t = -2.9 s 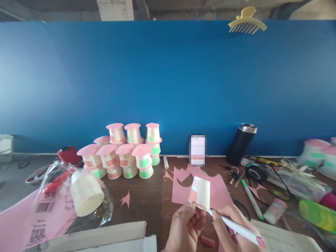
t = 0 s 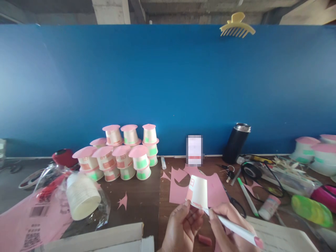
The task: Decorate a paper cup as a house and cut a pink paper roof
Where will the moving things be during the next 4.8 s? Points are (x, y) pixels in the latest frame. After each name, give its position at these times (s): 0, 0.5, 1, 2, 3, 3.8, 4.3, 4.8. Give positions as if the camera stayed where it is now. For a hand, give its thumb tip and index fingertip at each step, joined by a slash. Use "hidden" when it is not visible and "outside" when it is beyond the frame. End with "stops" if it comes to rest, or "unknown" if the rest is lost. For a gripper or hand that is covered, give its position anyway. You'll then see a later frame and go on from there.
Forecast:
left hand: (188, 201)/(191, 205) (188, 201)/(191, 204) (188, 200)/(192, 205) (188, 201)/(191, 205) (192, 202)/(193, 207) (192, 202)/(195, 210) (195, 203)/(198, 211) (193, 202)/(195, 208)

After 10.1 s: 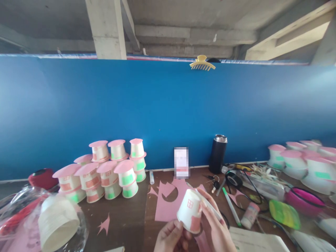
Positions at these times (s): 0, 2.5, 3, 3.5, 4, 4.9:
white paper cup with red house drawing: (190, 211) (125, 217) stops
white marker with red end: (209, 206) (205, 214) (200, 222) (194, 216) (191, 209) (222, 195)
left hand: (183, 219)/(185, 234) (175, 225)/(177, 224) (174, 227)/(178, 223) (173, 230)/(177, 231) (174, 228)/(177, 226) (168, 224)/(174, 219)
right hand: (203, 200)/(200, 188) (196, 206)/(193, 212) (191, 213)/(197, 234) (184, 213)/(186, 227) (182, 215)/(183, 222) (226, 193)/(231, 188)

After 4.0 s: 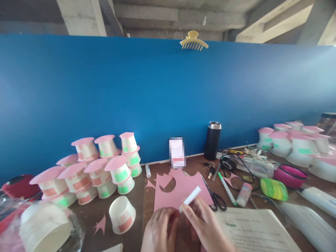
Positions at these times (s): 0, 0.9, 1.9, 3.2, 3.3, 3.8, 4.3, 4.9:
white marker with red end: (191, 199) (219, 181) (221, 184) stops
red marker cap: (177, 213) hidden hidden (222, 193) stops
pink paper sheet with round cutouts: (181, 191) (181, 191) (178, 197) (176, 193) (178, 194) (190, 214) stops
left hand: (174, 218)/(177, 215) (168, 215)/(174, 209) (178, 223)/(181, 211) (156, 205)/(157, 202) (157, 207)/(159, 203) (162, 221)/(171, 215) (168, 227)/(178, 225) (171, 231)/(182, 229)
right hand: (182, 205)/(183, 212) (222, 178)/(226, 173) (202, 195)/(197, 189) (213, 215)/(205, 217) (212, 210)/(206, 214) (230, 181)/(227, 182) (229, 184)/(226, 180) (237, 176)/(238, 171)

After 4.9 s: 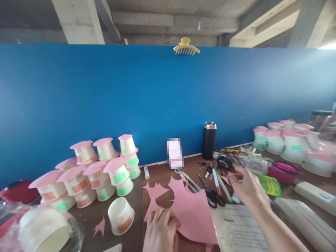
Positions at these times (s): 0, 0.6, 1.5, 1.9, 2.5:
pink paper sheet with round cutouts: (186, 211) (186, 206) (178, 197) (178, 190) (228, 169)
thin dark pencil: (241, 164) (205, 185) hidden hidden (222, 188)
left hand: (170, 229)/(180, 227) (169, 221)/(180, 218) (160, 221)/(172, 205) (170, 222)/(178, 208) (172, 224)/(182, 223)
right hand: (232, 173)/(234, 169) (205, 183)/(206, 189) (194, 189)/(188, 185) (195, 185)/(192, 184) (212, 178)/(208, 176)

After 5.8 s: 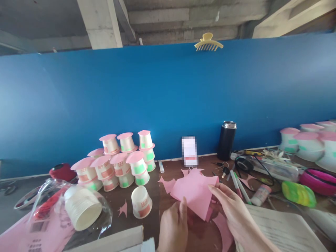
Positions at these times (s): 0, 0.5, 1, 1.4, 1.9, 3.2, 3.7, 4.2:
white paper cup with red house drawing: (141, 202) (141, 202) (141, 202) (141, 202) hidden (169, 186) (181, 192) (190, 212)
pink paper sheet with round cutouts: (194, 191) (192, 181) (197, 204) (197, 207) stops
thin dark pencil: hidden hidden hidden (215, 188) hidden (230, 184) (228, 185) (225, 188)
left hand: (184, 200)/(189, 222) (171, 186)/(169, 181) (170, 205)/(171, 190) (167, 206)/(166, 189) (154, 181)/(152, 167) (169, 184)/(161, 168) (180, 196)/(174, 180) (194, 217)/(187, 192)
right hand: (208, 184)/(204, 186) (209, 194)/(204, 187) (230, 173)/(234, 167) (213, 187)/(209, 182) (208, 195)/(201, 194) (229, 180)/(221, 174) (225, 182)/(218, 176) (222, 184)/(214, 180)

